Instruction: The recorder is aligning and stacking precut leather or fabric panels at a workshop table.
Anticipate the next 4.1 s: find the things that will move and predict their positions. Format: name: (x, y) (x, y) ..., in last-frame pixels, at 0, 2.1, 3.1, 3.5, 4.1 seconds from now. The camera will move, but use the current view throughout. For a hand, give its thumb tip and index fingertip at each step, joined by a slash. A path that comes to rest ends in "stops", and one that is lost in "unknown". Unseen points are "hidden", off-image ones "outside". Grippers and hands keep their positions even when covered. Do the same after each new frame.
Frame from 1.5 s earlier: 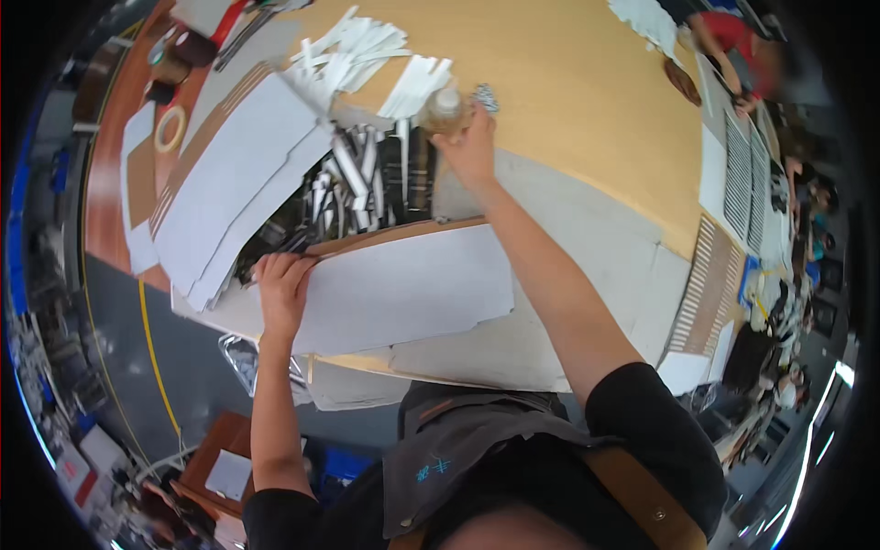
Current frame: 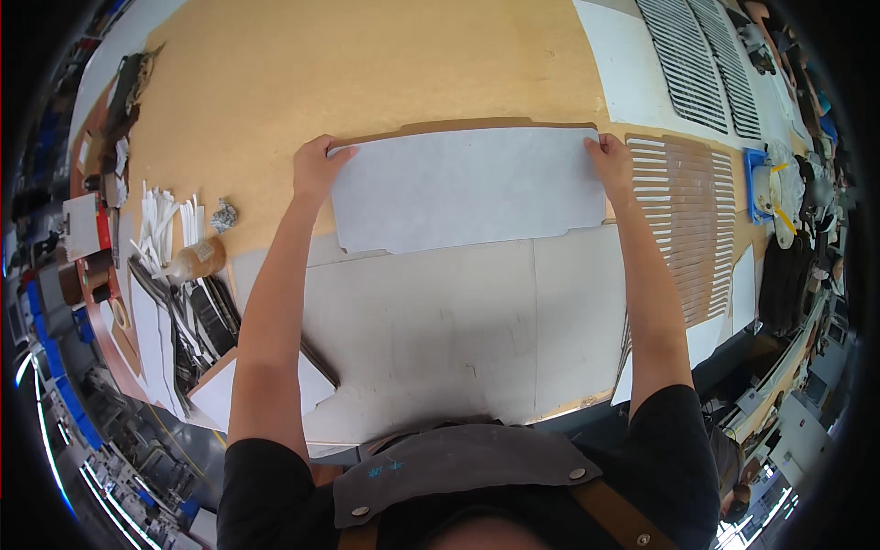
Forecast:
white panel with brown edge: (467, 186) (468, 140) stops
white panel with brown edge: (261, 385) (243, 394) (416, 280) (468, 202) (471, 199)
left hand: (354, 150)/(341, 149) (274, 338)/(270, 327) (310, 262)/(306, 248) (354, 177)/(344, 184) (347, 171)/(330, 191)
right hand: (585, 141)/(588, 147) (301, 326)/(297, 315) (571, 205)/(570, 207) (588, 161)/(594, 170) (587, 155)/(593, 165)

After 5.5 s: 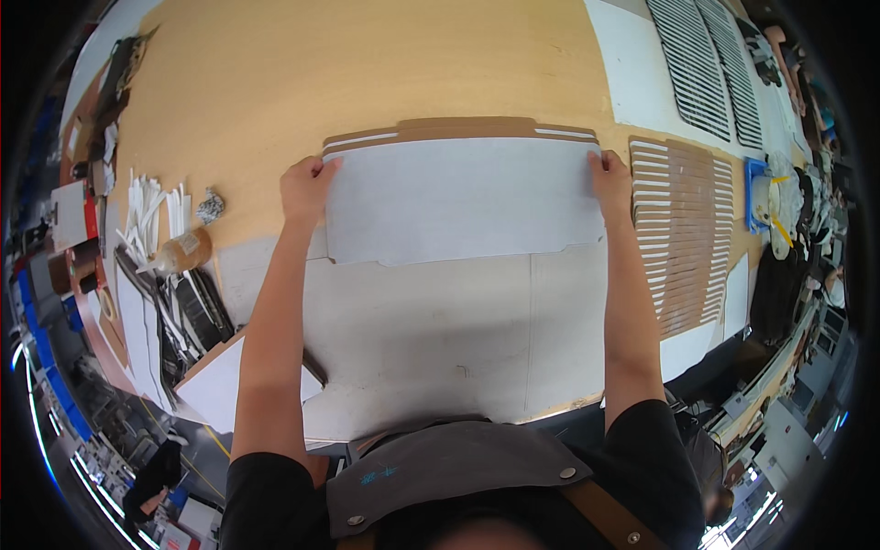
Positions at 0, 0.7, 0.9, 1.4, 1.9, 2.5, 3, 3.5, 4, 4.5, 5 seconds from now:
left hand: (338, 162)/(324, 177) (309, 205)/(296, 200) (281, 308)/(271, 293) (266, 328)/(263, 315) (261, 334)/(252, 319) (265, 336)/(259, 324) (267, 330)/(258, 318) (243, 343)/(234, 332) (235, 342)/(229, 339) (233, 362)/(225, 355) (213, 367)/(205, 361)
right hand: (590, 154)/(597, 163) (598, 153)/(603, 139) (554, 164)/(557, 143) (293, 327)/(281, 309) (283, 331)/(293, 328) (285, 327)/(279, 310) (286, 324)/(274, 313) (279, 316)/(279, 317) (262, 333)/(260, 326) (284, 350)/(289, 343) (291, 347)/(288, 341)

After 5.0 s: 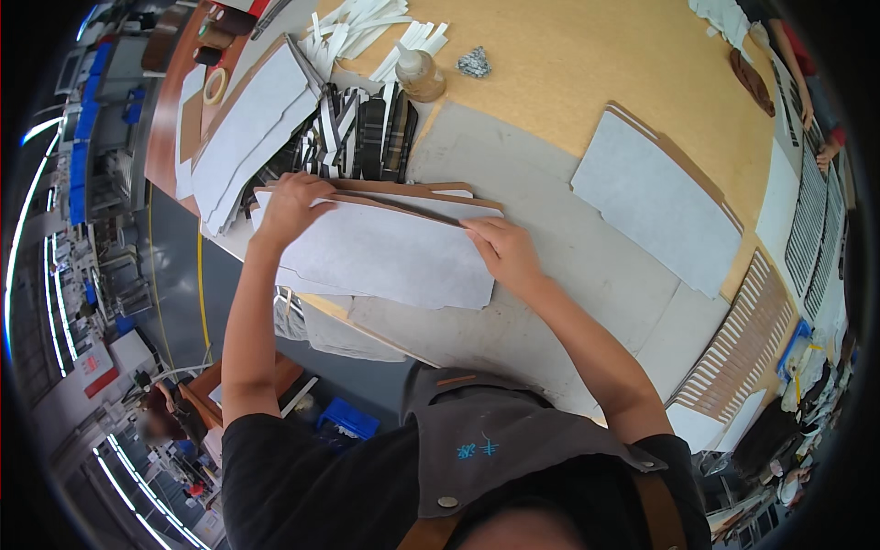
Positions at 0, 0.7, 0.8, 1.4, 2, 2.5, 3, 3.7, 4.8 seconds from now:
white panel with brown edge: (381, 252) (404, 246) (404, 247) (407, 248) (394, 263) (536, 239) (650, 217) stops
left hand: (332, 206)/(329, 195) (303, 201)/(296, 197) (301, 203)/(296, 202) (288, 212)/(293, 195) (267, 252)/(260, 243) (384, 174)/(377, 178) (587, 135)/(570, 134) (589, 135)/(577, 138) (581, 132)/(562, 140)
right hand: (470, 234)/(466, 227) (525, 222)/(523, 205) (524, 221)/(522, 203) (476, 208)/(473, 184) (471, 210)/(469, 189) (651, 238)/(645, 248) (715, 255)/(711, 264) stops

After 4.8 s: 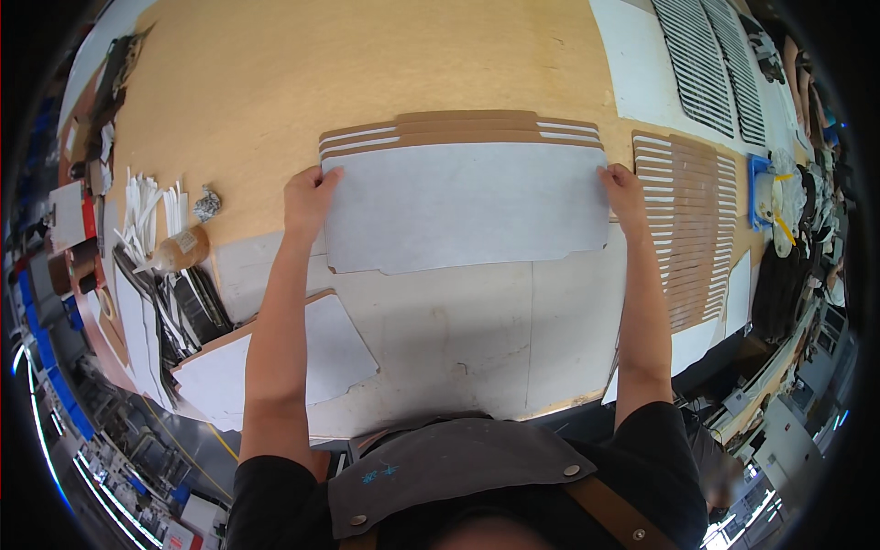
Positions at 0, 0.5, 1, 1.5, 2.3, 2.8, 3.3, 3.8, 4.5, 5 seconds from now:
white panel with brown edge: (467, 202) (467, 202) (467, 201) (466, 200) (465, 202) (465, 135) stops
white panel with brown edge: (279, 362) (279, 362) (279, 362) (279, 362) (279, 362) (287, 352) (351, 314) (468, 214) stops
left hand: (340, 170)/(328, 192) (337, 172)/(320, 192) (341, 172)/(319, 190) (346, 173)/(325, 192) (341, 174)/(323, 191) (322, 297)/(313, 289) (255, 338)/(234, 332) (353, 183)/(344, 179) (343, 175)/(333, 183) (336, 187)/(327, 201)
right hand: (599, 169)/(601, 176) (594, 168)/(598, 173) (595, 169)/(600, 175) (598, 168)/(605, 176) (594, 168)/(600, 171) (518, 193)/(513, 168) (427, 261)/(437, 275) (602, 170)/(600, 186) (599, 163)/(601, 174) (596, 173)/(602, 179)

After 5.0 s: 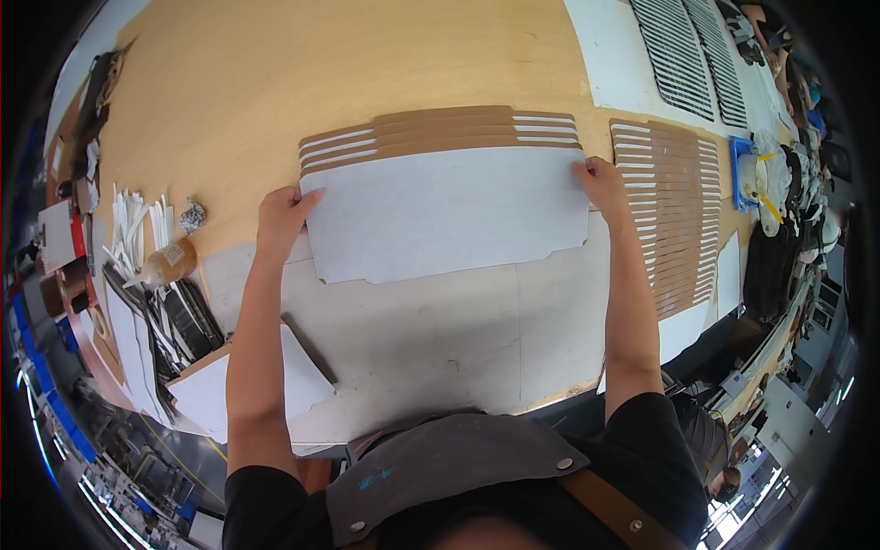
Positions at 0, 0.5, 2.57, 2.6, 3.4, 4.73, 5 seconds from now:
white panel with brown edge: (448, 209) (450, 209) (442, 150) stops
white panel with brown edge: (254, 382) (254, 382) (352, 306) (368, 293) (452, 219) (445, 215) (457, 202)
left hand: (319, 192)/(311, 207) (323, 192)/(316, 207) (225, 353)/(216, 346) (235, 338)/(226, 333) (321, 193)/(310, 207) (313, 202)/(298, 214) (278, 303)/(269, 289)
right hand: (577, 164)/(584, 170) (575, 167)/(583, 172) (457, 237)/(460, 250) (493, 217)/(491, 230) (578, 171)/(584, 180) (573, 170)/(580, 159) (564, 172)/(567, 152)

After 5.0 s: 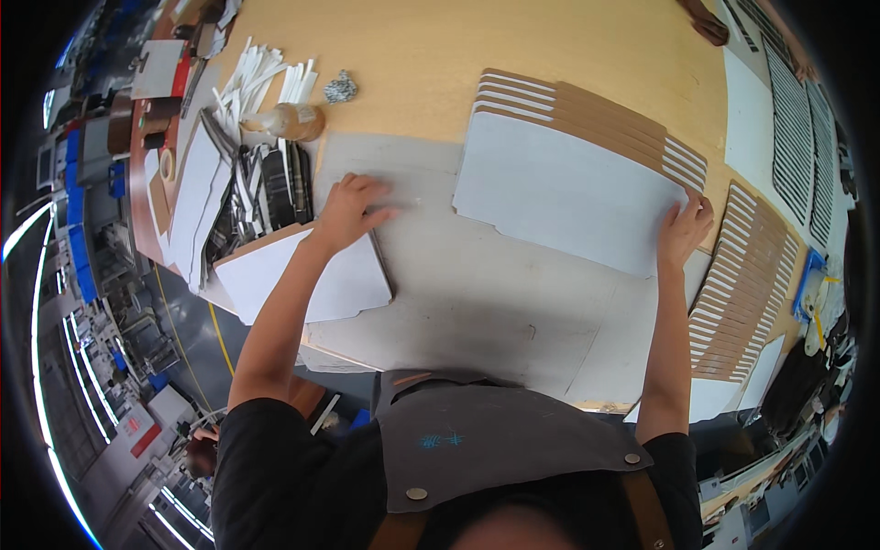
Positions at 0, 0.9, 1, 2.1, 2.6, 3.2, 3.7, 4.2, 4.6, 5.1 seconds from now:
white panel with brown edge: (573, 192) (588, 146) stops
white panel with brown edge: (303, 278) (289, 281) (288, 281) (541, 236) (580, 208) stops
left hand: (384, 207)/(381, 191) (348, 227)/(351, 211) (349, 227)/(352, 211) (425, 178)/(422, 176) (470, 143)/(454, 146) (473, 143)/(449, 152) (469, 142)/(443, 154) (474, 145)/(449, 153) stops
right hand: (679, 204)/(688, 188) (377, 229)/(367, 209) (376, 224)/(370, 210) (686, 223)/(686, 232) (683, 210)/(680, 220) (681, 217)/(682, 227) (684, 218)/(685, 226) (685, 218)/(686, 230) (680, 222)/(684, 235) (679, 221)/(684, 234)

